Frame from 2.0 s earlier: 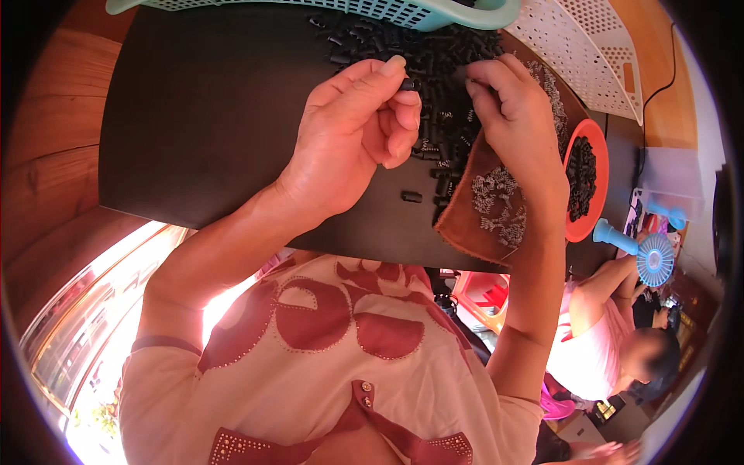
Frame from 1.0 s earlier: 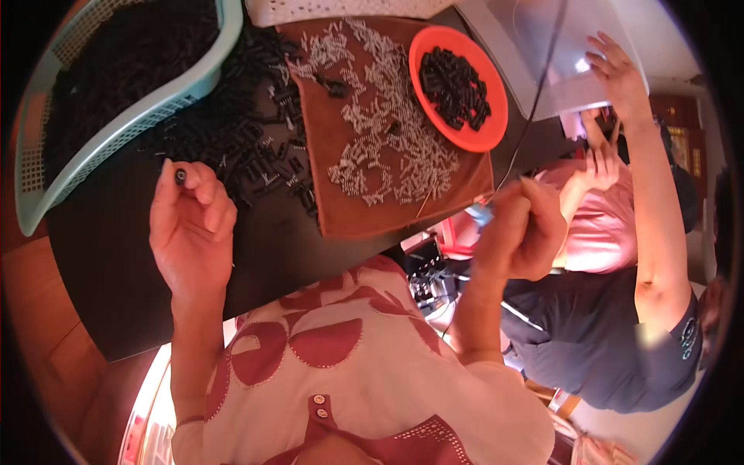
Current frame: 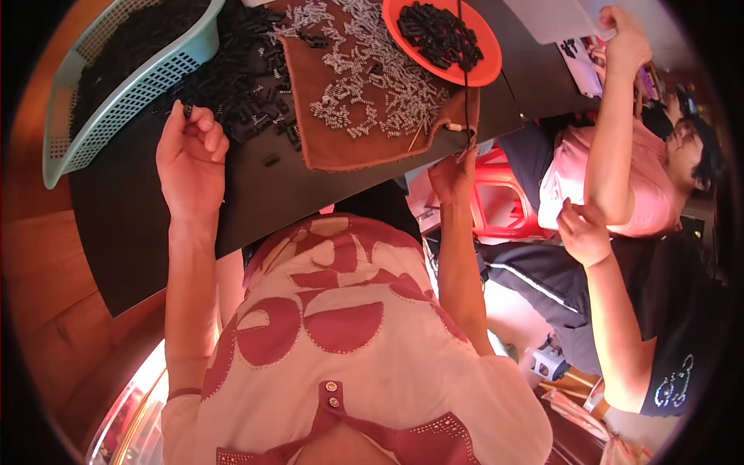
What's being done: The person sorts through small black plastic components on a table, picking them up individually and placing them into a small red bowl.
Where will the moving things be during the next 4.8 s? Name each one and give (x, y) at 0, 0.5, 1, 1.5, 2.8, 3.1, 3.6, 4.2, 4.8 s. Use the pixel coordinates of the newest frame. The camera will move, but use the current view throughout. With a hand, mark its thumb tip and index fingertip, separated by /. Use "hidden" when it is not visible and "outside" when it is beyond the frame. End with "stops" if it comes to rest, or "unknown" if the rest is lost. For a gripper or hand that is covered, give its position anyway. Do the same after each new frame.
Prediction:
small blue portable fan: (483, 154) (498, 188) (595, 161) (577, 44) (545, 26) stops
small black plastic sleeve: (187, 110) (192, 113) (186, 115) (183, 117) (192, 117) (190, 117) (186, 111) (202, 87) (191, 88)
left hand: (176, 104)/(193, 112) (179, 106)/(197, 118) (173, 109)/(191, 120) (169, 111)/(188, 121) (174, 113)/(190, 123) (172, 112)/(188, 123) (168, 110)/(186, 118) (185, 83)/(203, 94) (175, 85)/(200, 93)
right hand: (471, 142)/(459, 127) (516, 198)/(514, 165) (599, 177)/(610, 140) (571, 33)/(599, 22) (507, 44)/(508, 30) outside (287, 25)/(283, 17) (261, 61)/(246, 52) (242, 74)/(235, 66)

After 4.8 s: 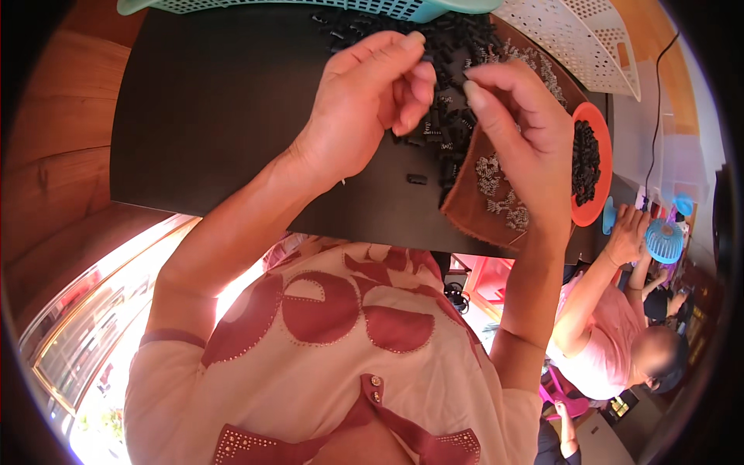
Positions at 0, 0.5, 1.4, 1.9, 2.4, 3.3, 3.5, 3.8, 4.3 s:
small black plastic sleeve: (423, 57) (396, 29) (388, 22) hidden hidden hidden hidden hidden (350, 14)
left hand: (409, 36)/(426, 71) (371, 26)/(387, 48) (361, 13)/(380, 35) (343, 7)/(365, 30) (331, 3)/(357, 27) (317, 0)/(340, 21) outside/(334, 19) outside/(335, 17) (330, 5)/(353, 30)
right hand: (474, 94)/(476, 82) (438, 149)/(434, 135) (440, 126)/(432, 110) (423, 142)/(416, 130) (418, 118)/(415, 102) (436, 84)/(429, 70) (425, 80)/(418, 68) (428, 63)/(411, 44) (470, 69)/(462, 54)

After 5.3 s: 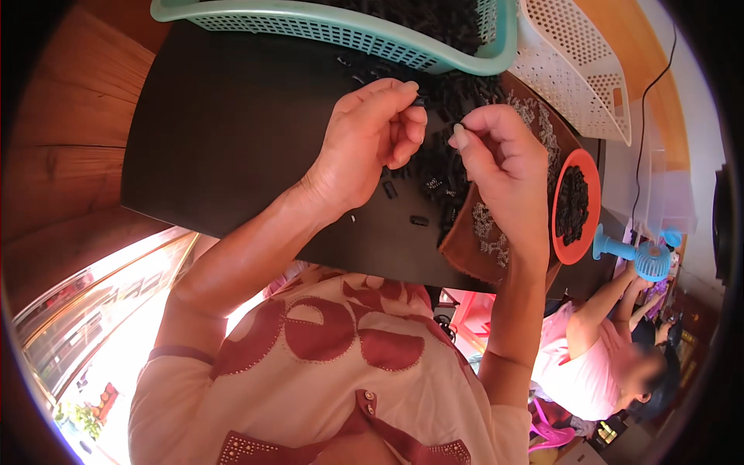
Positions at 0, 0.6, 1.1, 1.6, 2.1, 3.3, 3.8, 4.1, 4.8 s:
small black plastic sleeve: (418, 101) hidden hidden (465, 165) (468, 175) (471, 198) (531, 204) (552, 206) (583, 210)
small black plastic insert: (460, 126) (473, 165) (482, 186) (479, 177) (477, 183) (475, 205) (533, 209) (554, 210) (584, 212)
left hand: (405, 82)/(412, 111) (450, 123)/(449, 153) (453, 129)/(457, 165) (455, 133)/(461, 164) (467, 151)/(461, 175) (474, 171)/(466, 195) (480, 173)/(450, 204) (474, 179)/(446, 209) (421, 103)/(435, 137)
right hand: (457, 132)/(468, 132) (474, 173)/(486, 168) (474, 194)/(494, 183) (474, 183)/(488, 177) (469, 192)/(485, 186) (457, 208)/(481, 206) (444, 212)/(469, 185) (435, 211)/(463, 194) (581, 214)/(584, 207)

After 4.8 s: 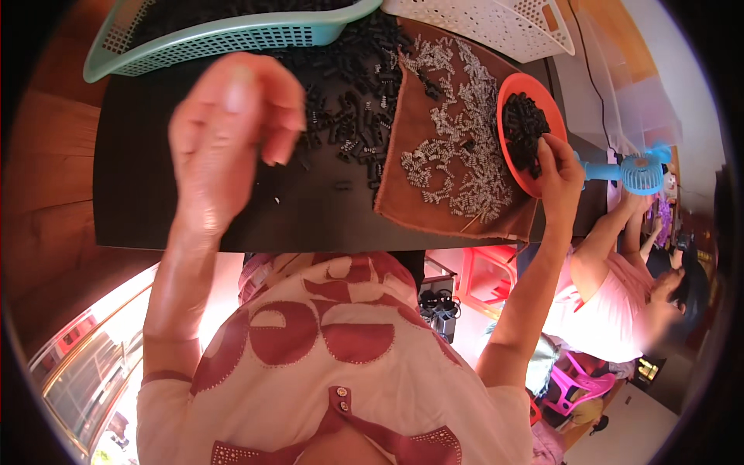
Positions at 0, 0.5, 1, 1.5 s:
left hand: (233, 69)/(284, 94) outside outside outside
right hand: (540, 141)/(543, 134) outside outside outside

